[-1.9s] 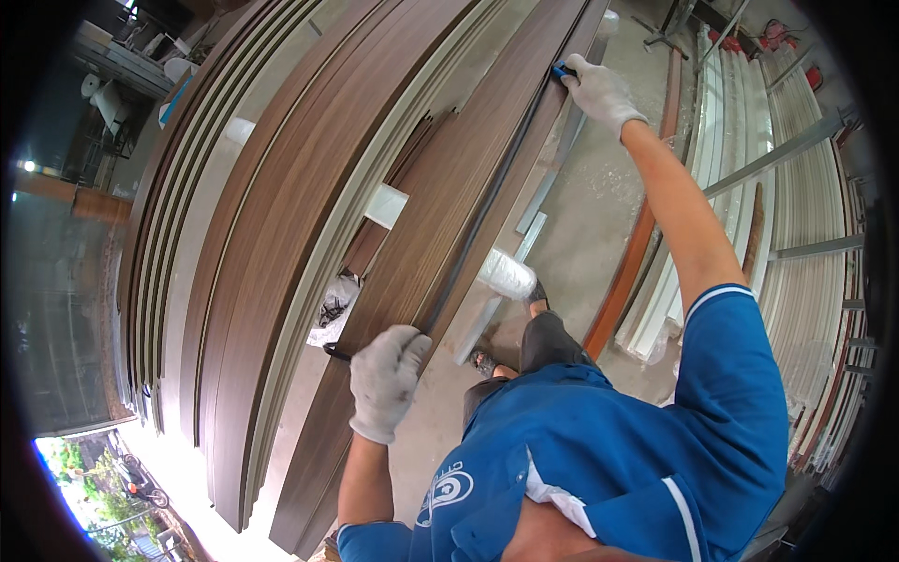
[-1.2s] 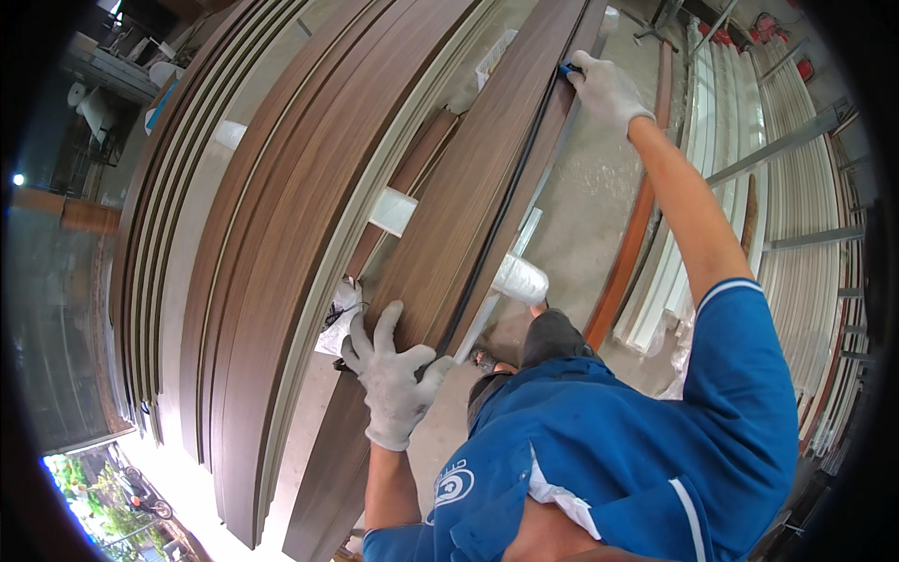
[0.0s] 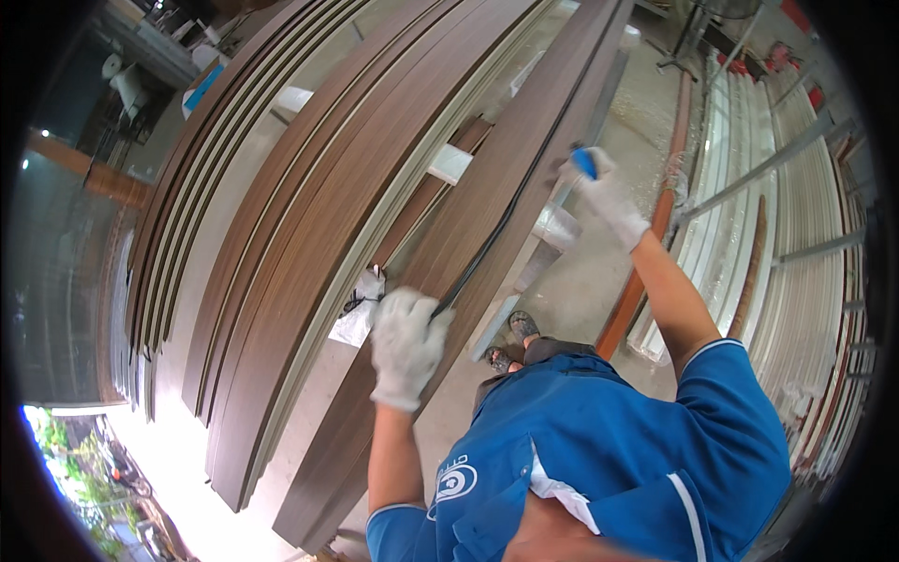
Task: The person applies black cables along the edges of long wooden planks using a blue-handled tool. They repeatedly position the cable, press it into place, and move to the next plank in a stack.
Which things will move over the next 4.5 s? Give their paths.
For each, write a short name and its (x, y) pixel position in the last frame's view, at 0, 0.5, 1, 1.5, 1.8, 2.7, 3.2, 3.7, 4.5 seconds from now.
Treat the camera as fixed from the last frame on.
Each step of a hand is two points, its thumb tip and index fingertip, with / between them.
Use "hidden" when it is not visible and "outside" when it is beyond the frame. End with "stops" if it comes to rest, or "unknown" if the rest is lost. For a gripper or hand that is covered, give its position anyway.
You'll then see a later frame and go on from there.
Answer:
blue utility knife: (584, 163) (584, 161) (605, 109) (577, 105) (514, 141) (594, 147) (607, 158) (598, 154) (577, 104)
long black rubber cable strip: (503, 222) (507, 207) (517, 183) (448, 241) (420, 307) (490, 251) stops
left hand: (448, 318)/(432, 311) (369, 380)/(355, 360) (405, 300)/(403, 291) (379, 338)/(368, 331) (369, 403)/(358, 392) (395, 410)/(384, 402) (398, 416)/(392, 406) (400, 415)/(392, 409) (403, 420)/(394, 415)
right hand: (563, 166)/(570, 159) (562, 137)/(564, 148) (585, 94)/(589, 107) (550, 118)/(555, 100) (487, 161)/(494, 127) (590, 153)/(591, 141) (602, 163)/(605, 153) (595, 161)/(597, 147) (582, 109)/(587, 108)

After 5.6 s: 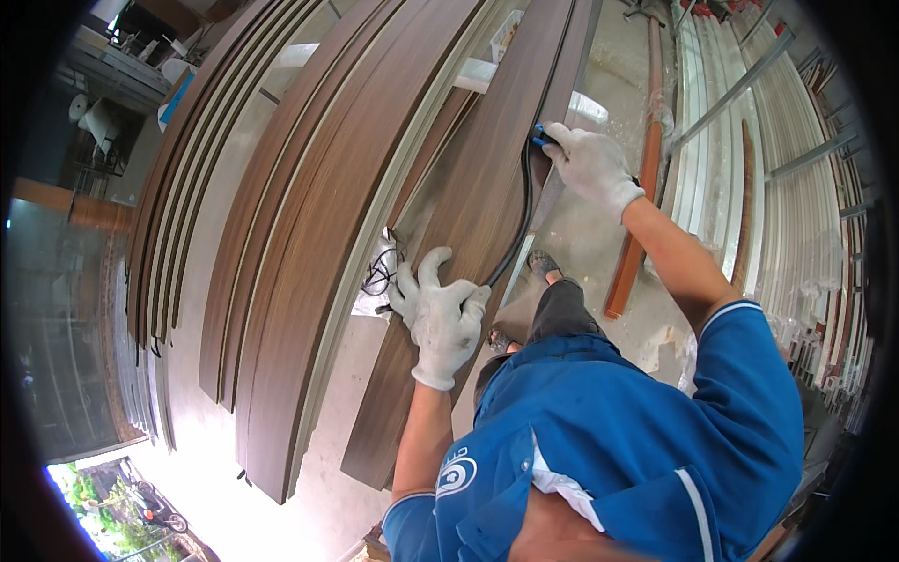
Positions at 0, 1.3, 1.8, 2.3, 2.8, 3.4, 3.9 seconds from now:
blue utility knife: (542, 136) (517, 200) (526, 187) (525, 189) (523, 191) (535, 162) (504, 244)
long black rubber cable strip: (527, 197) (460, 301) (430, 375) (454, 352) (458, 337) (475, 281) (454, 337)
left hand: (484, 294)/(472, 296) (382, 468)/(379, 457) (378, 492)/(378, 485) (396, 491)/(403, 489) (400, 487)/(403, 490) (351, 462)/(366, 456) (361, 454)/(365, 441)
right hand: (551, 146)/(551, 133) (525, 208)/(523, 187) (529, 195)/(537, 179) (529, 195)/(537, 179) (526, 196)/(535, 181) (539, 168)/(546, 155) (509, 256)/(520, 244)

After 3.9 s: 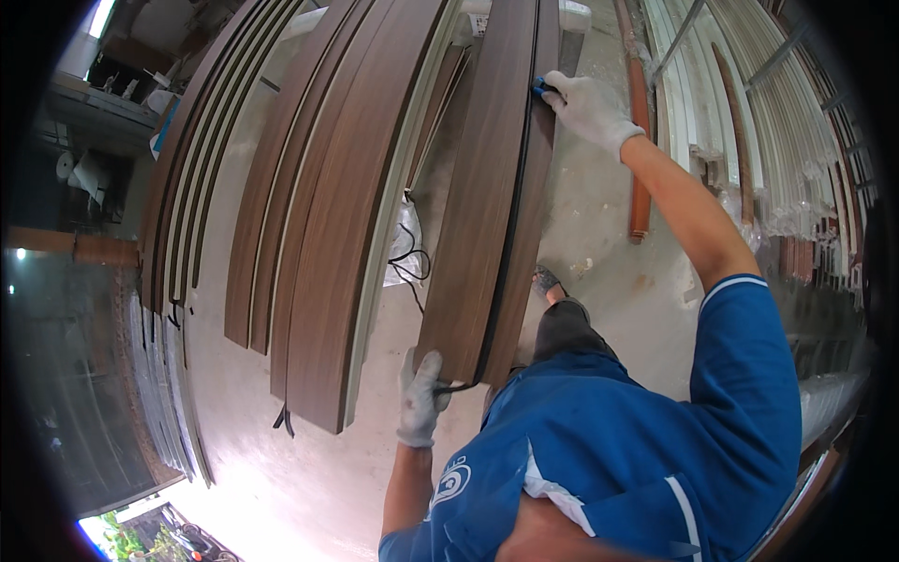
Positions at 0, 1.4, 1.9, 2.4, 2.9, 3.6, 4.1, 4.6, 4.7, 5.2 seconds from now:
blue utility knife: (542, 87) (511, 323) (538, 303) (540, 299) (530, 285) (523, 305) (500, 327) (476, 395) (469, 417) (517, 257)
long black rubber cable strip: (517, 183) (501, 268) (501, 270) (501, 262) (500, 258) (497, 278) (494, 292) (494, 290) (499, 285) (516, 224)
left hand: (435, 353)/(434, 347) (474, 373)/(475, 369) (478, 372)/(478, 370) (458, 365)/(452, 363) (468, 369)/(424, 329) (464, 376)/(456, 369) (477, 379)/(467, 374) (469, 378)/(463, 371) stops
right hand: (549, 93)/(554, 87) (514, 339)/(518, 312) (508, 279)/(518, 293) (509, 272)/(523, 288) (525, 300)/(542, 275) (524, 314)/(531, 293) (504, 343)/(509, 319) (479, 406)/(487, 392) (475, 419)/(478, 403) (523, 270)/(533, 258)

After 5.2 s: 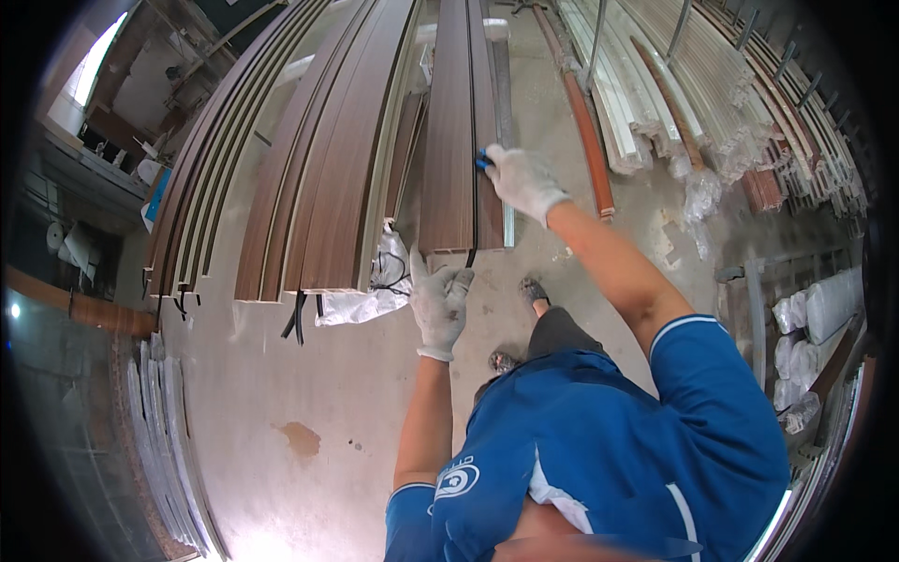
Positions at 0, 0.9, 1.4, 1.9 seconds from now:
blue utility knife: (485, 162) (486, 259) (518, 317) (516, 298)
long black rubber cable strip: (473, 119) (466, 159) (466, 159) (473, 164)
left hand: (469, 273)/(460, 270) (488, 301)/(485, 291) (491, 327)/(487, 314) (480, 301)/(466, 281)
right hand: (491, 168)/(497, 163) (497, 251)/(488, 223) (553, 323)/(524, 307) (542, 308)/(541, 306)

